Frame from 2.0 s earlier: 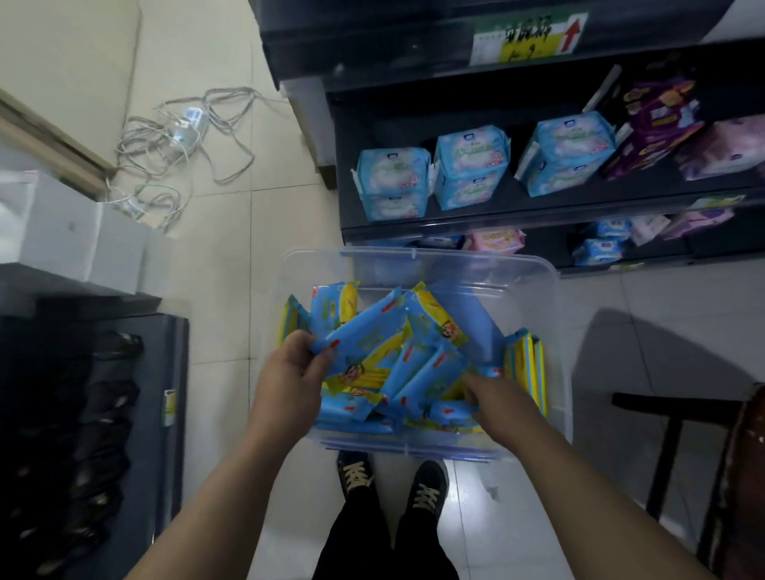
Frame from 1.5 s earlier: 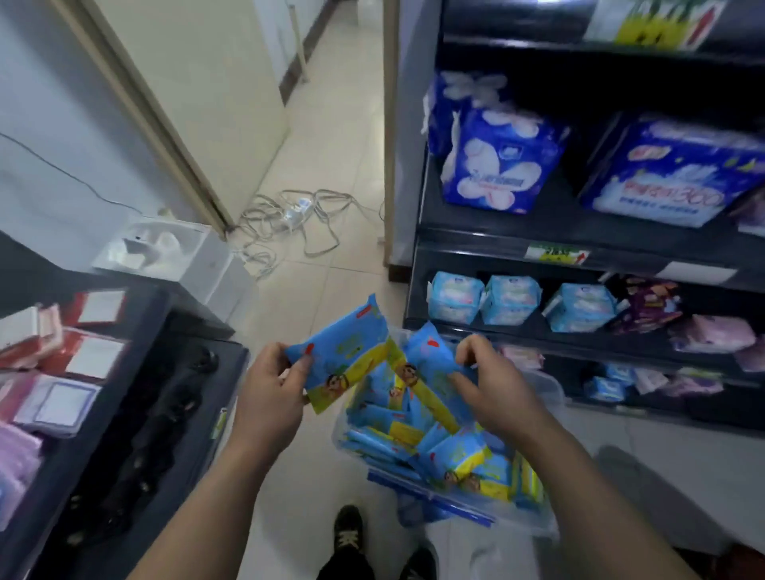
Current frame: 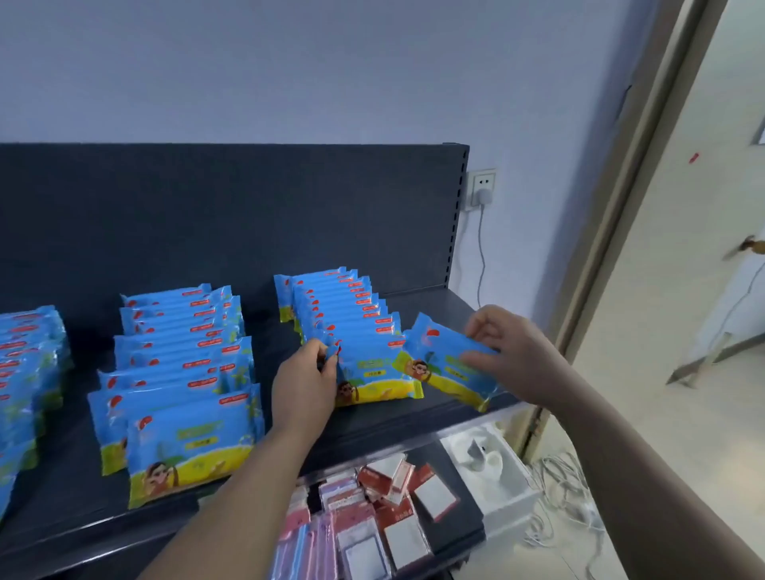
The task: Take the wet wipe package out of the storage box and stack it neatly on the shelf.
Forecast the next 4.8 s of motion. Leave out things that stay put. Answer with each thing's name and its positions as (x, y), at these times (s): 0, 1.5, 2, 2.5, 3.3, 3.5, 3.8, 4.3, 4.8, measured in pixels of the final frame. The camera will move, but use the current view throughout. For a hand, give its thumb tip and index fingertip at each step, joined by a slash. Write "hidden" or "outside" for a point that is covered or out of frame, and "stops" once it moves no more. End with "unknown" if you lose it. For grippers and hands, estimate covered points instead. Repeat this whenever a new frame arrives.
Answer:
blue and yellow wet wipe pack: (375, 371) (346, 369) stops
blue and yellow wet wipe pack: (448, 362) (392, 386) stops
left hand: (333, 354)/(322, 370) (386, 426)/(387, 386) outside unknown
right hand: (462, 360)/(468, 342) (465, 463)/(470, 421) outside unknown

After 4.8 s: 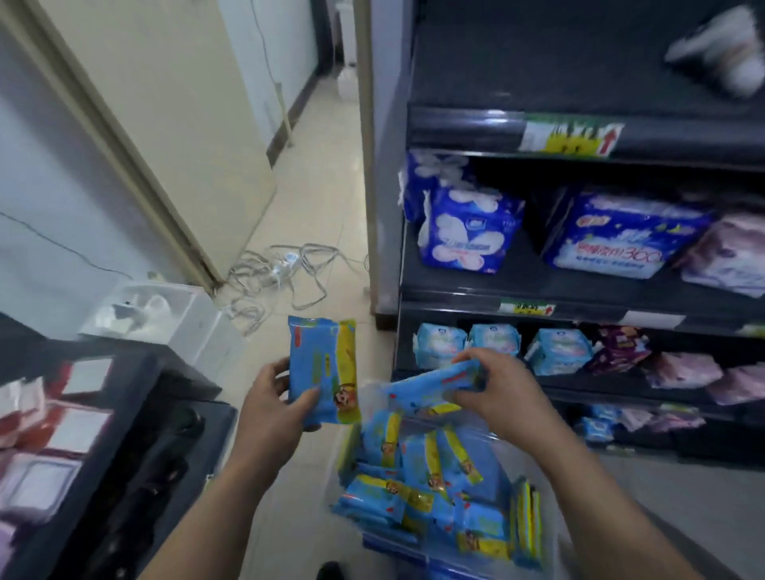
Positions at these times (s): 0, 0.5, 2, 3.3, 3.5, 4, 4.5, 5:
blue and yellow wet wipe pack: (324, 368) outside outside outside stops
blue and yellow wet wipe pack: (433, 386) outside outside outside stops
left hand: (316, 389)/(301, 361) outside outside outside outside outside (211, 427)/(223, 396) (409, 470)/(401, 462)
right hand: (448, 395)/(450, 378) outside outside outside outside outside (348, 421)/(376, 387) (498, 505)/(501, 484)

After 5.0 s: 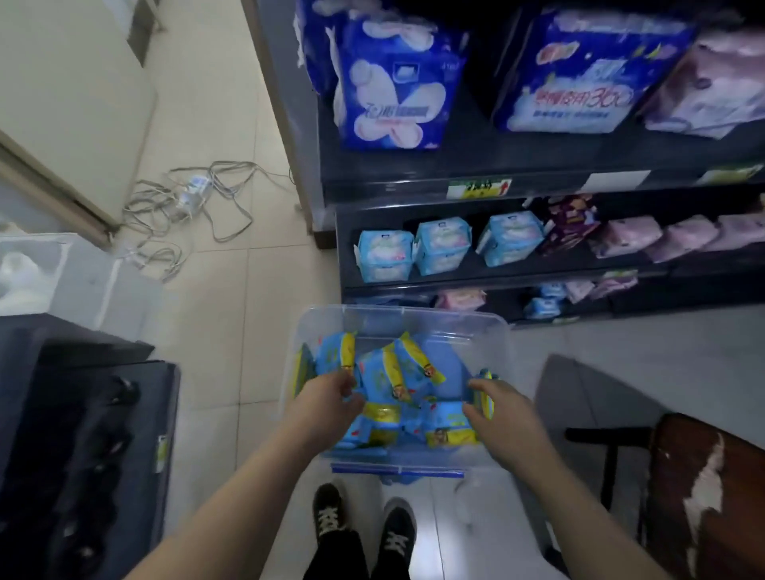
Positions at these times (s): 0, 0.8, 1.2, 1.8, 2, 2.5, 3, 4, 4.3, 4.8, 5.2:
blue and yellow wet wipe pack: (382, 373) (381, 360) (357, 334) (249, 360) (95, 390) hidden hidden hidden hidden hidden hidden
blue and yellow wet wipe pack: (416, 361) (417, 358) (408, 359) (370, 326) (247, 313) hidden hidden hidden hidden hidden outside
left hand: (365, 397)/(356, 389) (379, 369)/(369, 352) (356, 352)/(340, 326) (224, 332)/(219, 326) (64, 395)/outside unknown
right hand: (466, 409)/(467, 386) (428, 375)/(437, 362) (416, 374)/(426, 370) (378, 318)/(383, 284) (279, 326)/(261, 285) unknown

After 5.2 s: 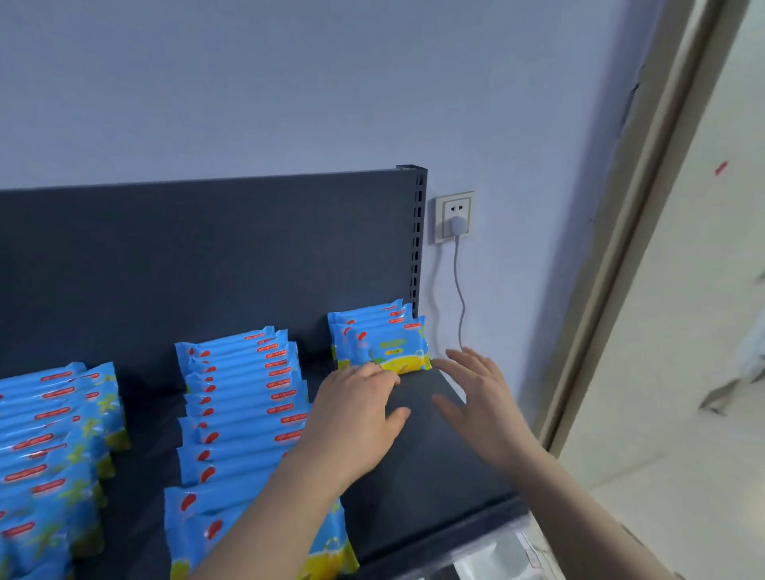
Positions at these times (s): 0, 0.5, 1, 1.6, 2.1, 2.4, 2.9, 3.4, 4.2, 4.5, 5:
blue and yellow wet wipe pack: hidden hidden hidden hidden hidden hidden hidden hidden outside (368, 489) (388, 360)
blue and yellow wet wipe pack: hidden hidden hidden hidden hidden hidden hidden hidden outside outside (459, 358)
left hand: (415, 395)/(404, 365) outside unknown
right hand: (436, 395)/(430, 358) outside unknown

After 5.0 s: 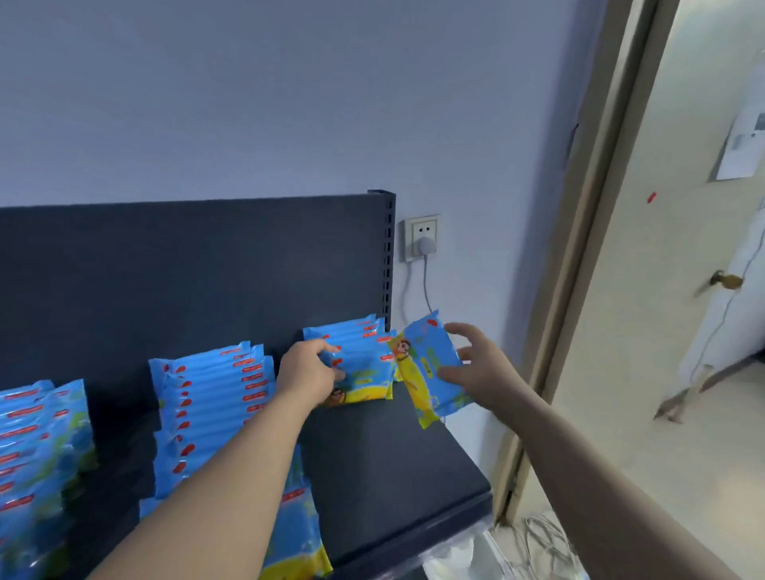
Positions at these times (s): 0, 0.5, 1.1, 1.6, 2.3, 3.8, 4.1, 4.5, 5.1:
blue and yellow wet wipe pack: (362, 371) (343, 371) (357, 360) stops
blue and yellow wet wipe pack: (429, 368) (390, 376) (369, 376) (372, 365) stops
left hand: (343, 370)/(335, 348) (325, 359)/(316, 338) (343, 378)/(332, 357) (383, 436)/(376, 400) unknown
right hand: (442, 372)/(441, 333) (407, 370)/(392, 355) (390, 378)/(382, 344) (422, 449)/(416, 405) unknown

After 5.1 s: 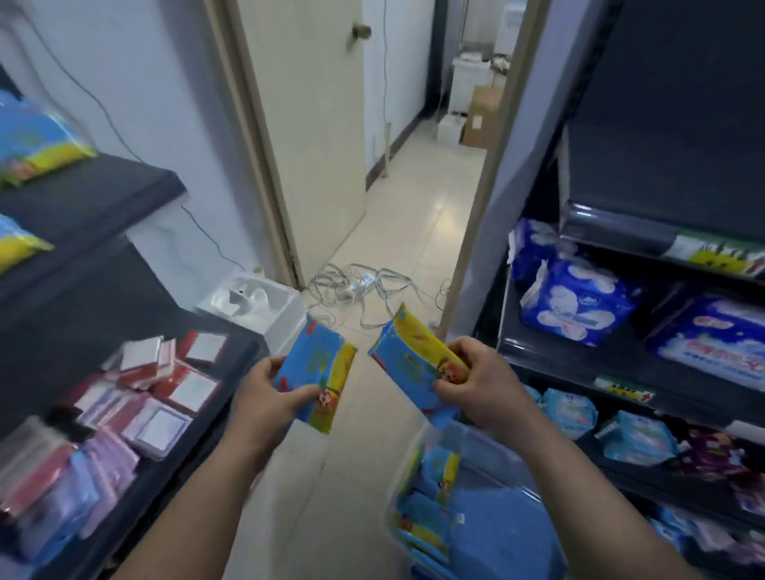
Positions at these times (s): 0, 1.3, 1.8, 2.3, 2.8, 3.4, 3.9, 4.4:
blue and yellow wet wipe pack: (316, 373) outside outside outside stops
blue and yellow wet wipe pack: (418, 364) (90, 61) (67, 107) (68, 157) (74, 162) (98, 180) (56, 161) (64, 161)
left hand: (324, 388)/(299, 359) (9, 135)/outside outside outside outside outside outside outside
right hand: (434, 388)/(438, 368) (108, 81)/(117, 72) (69, 101)/(79, 95) (65, 140)/(22, 123) (72, 145)/(29, 112) (89, 163)/(90, 122) (46, 149)/(49, 97) (76, 146)/(62, 108)

